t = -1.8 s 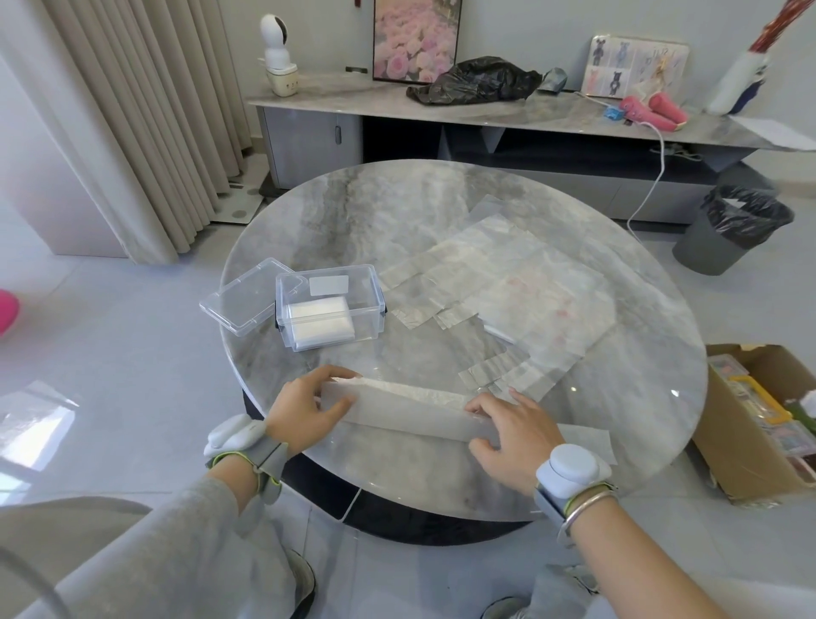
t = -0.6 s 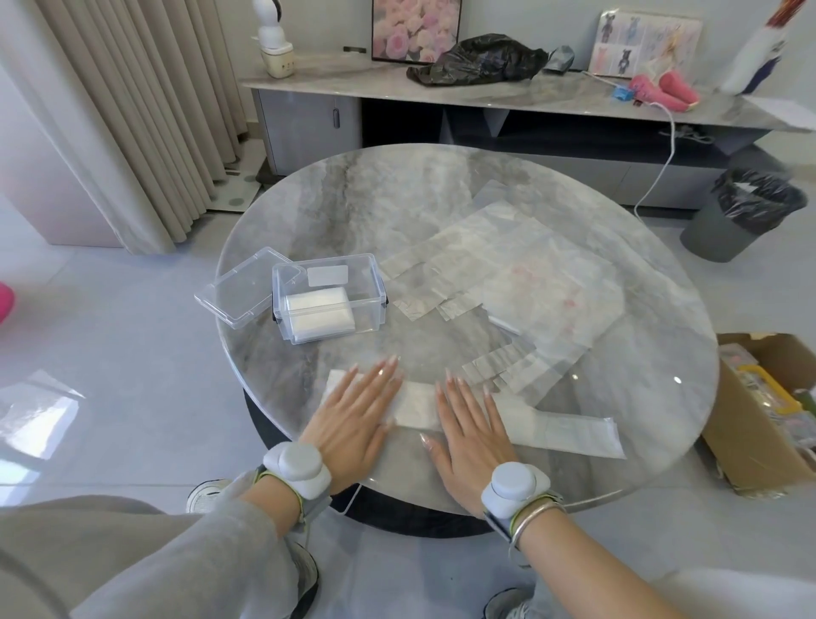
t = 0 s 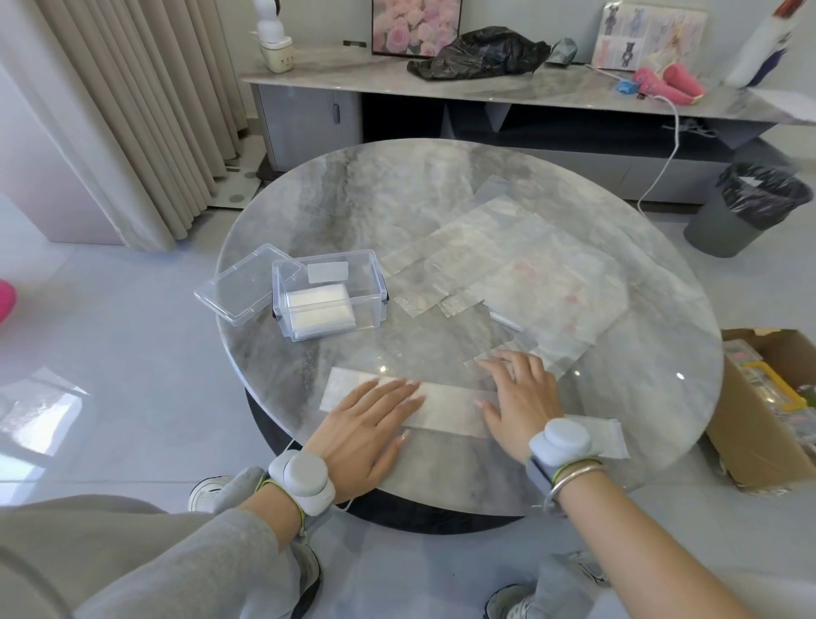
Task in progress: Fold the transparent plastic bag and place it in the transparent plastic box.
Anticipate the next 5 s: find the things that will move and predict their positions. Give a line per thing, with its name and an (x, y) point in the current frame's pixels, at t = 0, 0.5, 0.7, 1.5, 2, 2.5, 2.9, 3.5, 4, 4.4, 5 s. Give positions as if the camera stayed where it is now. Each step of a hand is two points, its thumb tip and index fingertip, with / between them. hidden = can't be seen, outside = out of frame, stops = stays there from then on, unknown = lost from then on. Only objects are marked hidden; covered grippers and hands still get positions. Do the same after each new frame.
transparent plastic bag: (469, 412) (452, 407) (459, 410) (440, 412) (440, 411) (436, 384) (434, 379) (434, 378) stops
left hand: (403, 430)/(418, 397) (401, 438)/(410, 416) (403, 425)/(415, 410) (403, 430)/(420, 417) (414, 453)/(422, 431) (383, 428)/(411, 405) (412, 436)/(409, 417) (421, 448)/(413, 426) (418, 456)/(425, 430) (416, 454)/(426, 429) (393, 455)/(421, 417)
right hand: (478, 399)/(481, 362) (490, 429)/(496, 415) (492, 438)/(498, 429) (446, 422)/(460, 419) (467, 431)/(465, 418) (459, 391)/(444, 400) (446, 395)/(441, 390) (440, 414)/(449, 387) (447, 405)/(454, 385) (437, 447)/(440, 426) (449, 458)/(446, 453)

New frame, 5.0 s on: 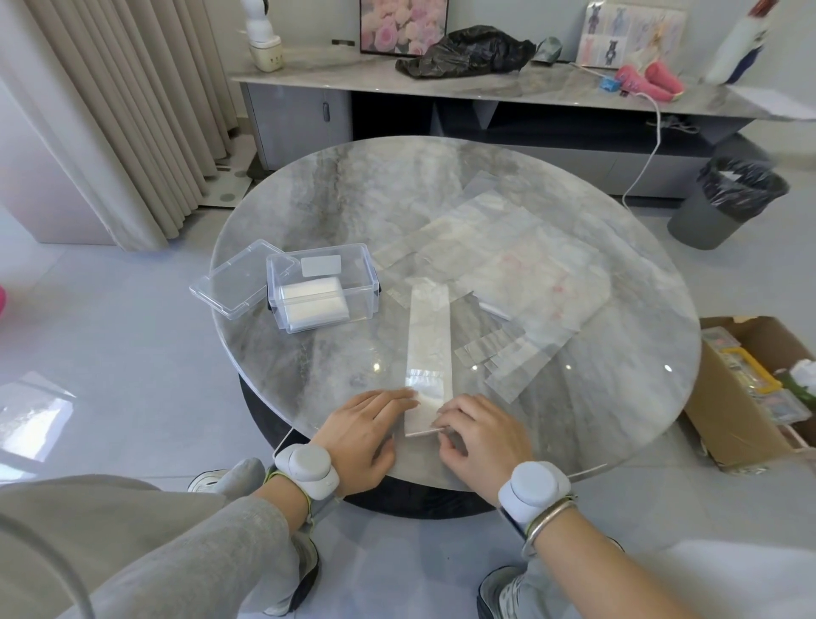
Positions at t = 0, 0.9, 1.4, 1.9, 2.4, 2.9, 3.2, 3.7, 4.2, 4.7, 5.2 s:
transparent plastic bag: (428, 360) (430, 374) (430, 374) (429, 374) (433, 375) (438, 375) (436, 373) (432, 371) (431, 388) (422, 379) (424, 381)
left hand: (388, 439)/(414, 403) (403, 414)/(407, 414) (405, 411)/(400, 416) (413, 397)/(398, 409) (415, 404)/(420, 366) (413, 416)/(427, 380) (412, 414)/(428, 382) (422, 413)/(425, 382) (401, 407)/(407, 401) (405, 387)/(393, 401) (402, 382)/(391, 394)
right hand: (441, 440)/(438, 435) (436, 445)/(431, 411) (435, 419)/(443, 418) (433, 413)/(445, 411) (432, 417)/(450, 426) (444, 419)/(462, 433) (443, 444)/(447, 405) (446, 425)/(438, 419) (434, 423)/(434, 400) (432, 393)/(442, 407) (434, 396)/(449, 411)

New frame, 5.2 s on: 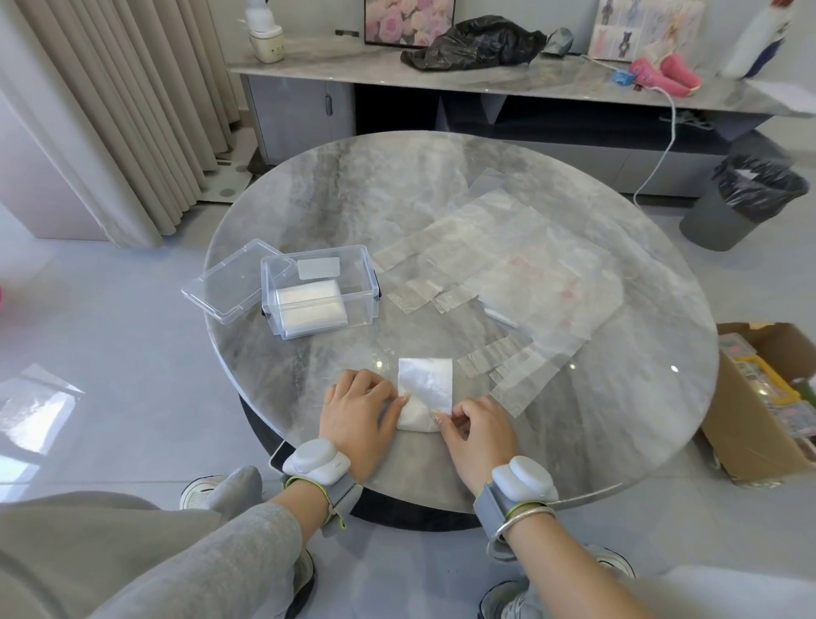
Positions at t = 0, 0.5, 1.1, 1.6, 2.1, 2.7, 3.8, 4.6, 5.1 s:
transparent plastic bag: (425, 393) (426, 401) (435, 406) (437, 405) (438, 402) (430, 410) (406, 369) (317, 249) (315, 286)
left hand: (401, 394)/(389, 405) (406, 399)/(387, 406) (417, 416)/(423, 374) (417, 415)/(423, 372) (419, 416)/(426, 375) (416, 453)/(414, 416) (392, 376)/(384, 380) (286, 248)/(285, 260) (269, 284)/(263, 272)
right hand: (434, 409)/(450, 425) (435, 413)/(455, 428) (439, 420)/(461, 434) (456, 416)/(451, 381) (441, 459)/(433, 430) (450, 446)/(440, 438) (420, 375)/(426, 356) (343, 254)/(344, 249) (329, 271)/(332, 267)

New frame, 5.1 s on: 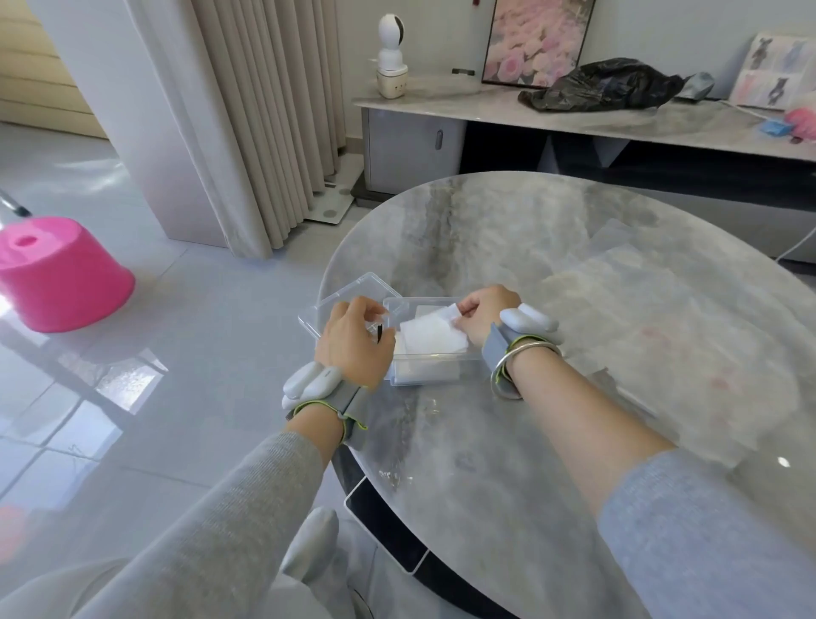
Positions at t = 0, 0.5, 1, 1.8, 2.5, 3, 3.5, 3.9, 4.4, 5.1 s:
transparent plastic bag: (431, 333) (425, 337) (440, 341) (426, 350) stops
transparent plastic bag: (663, 347) (663, 347) (663, 347) (645, 401) (613, 461) (628, 488) (616, 499) (609, 507) (611, 515) (601, 476)
left hand: (388, 327)/(383, 313) (430, 338)/(401, 369) (433, 334)/(402, 368) (496, 470)/(517, 444) (538, 504)/(532, 478) (508, 469)/(494, 418) outside/(574, 559) outside/(528, 515) (514, 571)/(525, 558) (465, 476)/(474, 481)
right hand: (449, 319)/(451, 315) (437, 333)/(445, 325) (470, 325)/(445, 312) (569, 533)/(587, 499) (583, 568)/(596, 544) (617, 561)/(633, 503) (657, 589)/(624, 501) outside/(575, 534) outside/(551, 558) (738, 580)/(735, 570)

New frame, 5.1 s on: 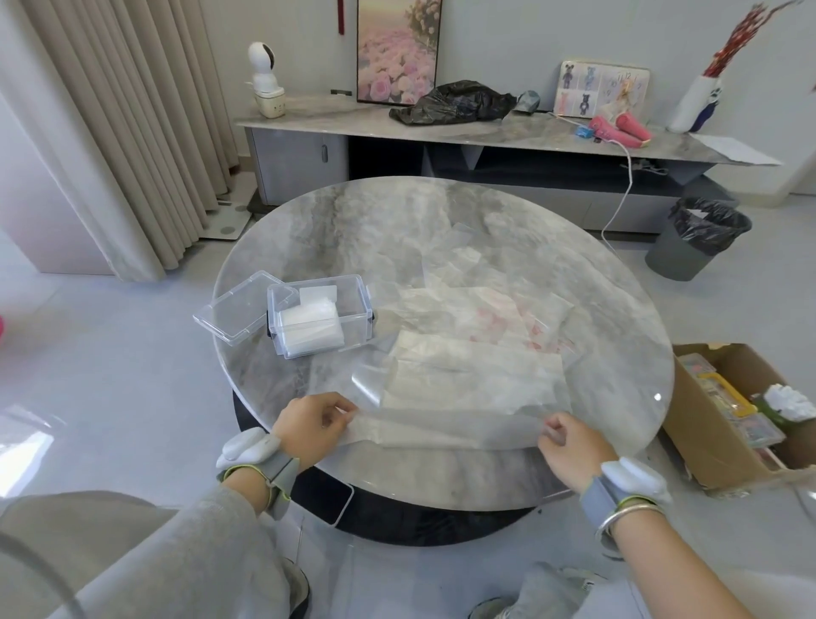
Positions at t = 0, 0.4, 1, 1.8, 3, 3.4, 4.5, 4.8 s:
transparent plastic bag: (459, 396) (465, 388) (466, 391) (437, 417) stops
left hand: (351, 413)/(357, 414) (381, 417)/(395, 387) (403, 472)/(424, 432) (416, 455)/(431, 413) (390, 439)/(402, 406) (395, 440)/(401, 404) (395, 438)/(400, 399) (394, 437)/(402, 396)
right hand: (541, 437)/(540, 431) (541, 409)/(572, 451) (563, 426)/(574, 450) (465, 378)/(478, 345) (464, 407)/(466, 371) (487, 460)/(505, 432) (473, 482)/(501, 454) (438, 446)/(455, 408)

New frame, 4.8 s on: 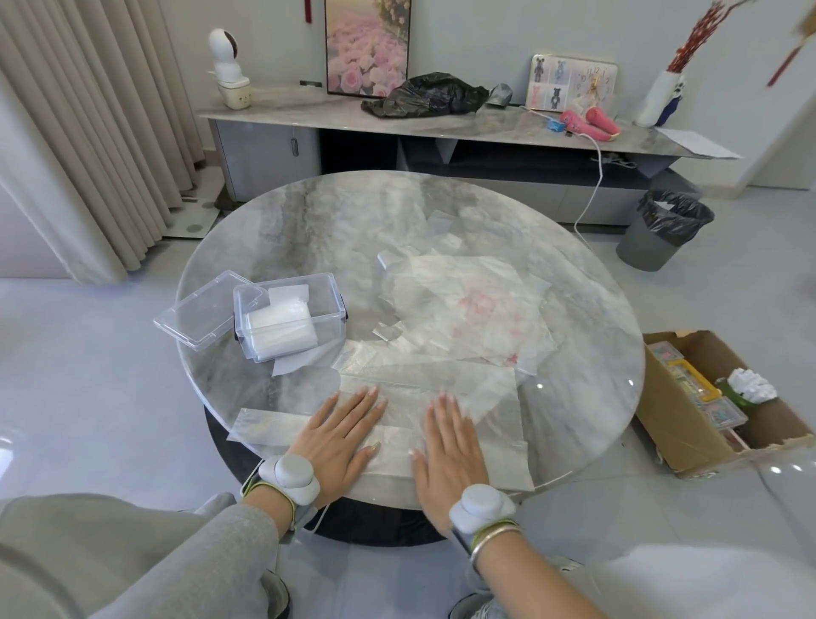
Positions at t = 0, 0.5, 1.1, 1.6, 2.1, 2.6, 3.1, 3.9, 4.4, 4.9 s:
transparent plastic bag: (418, 415) (417, 416) (425, 421) (422, 423) (418, 432) (411, 445) (406, 440) stops
left hand: (372, 439)/(379, 398) (372, 440)/(375, 397) (383, 429)/(392, 399) (386, 442)/(394, 408) (386, 425)/(402, 379) (373, 433)/(386, 409) (388, 438)/(391, 403) (388, 440)/(392, 395) stops
right hand: (417, 447)/(434, 407) (477, 441)/(509, 410) (434, 383)/(449, 350) (438, 390)/(452, 370) (456, 388)/(452, 385) (455, 428)/(439, 386) (426, 457)/(446, 428) (435, 445)/(462, 407) (439, 444)/(452, 412) (431, 475)/(456, 468)

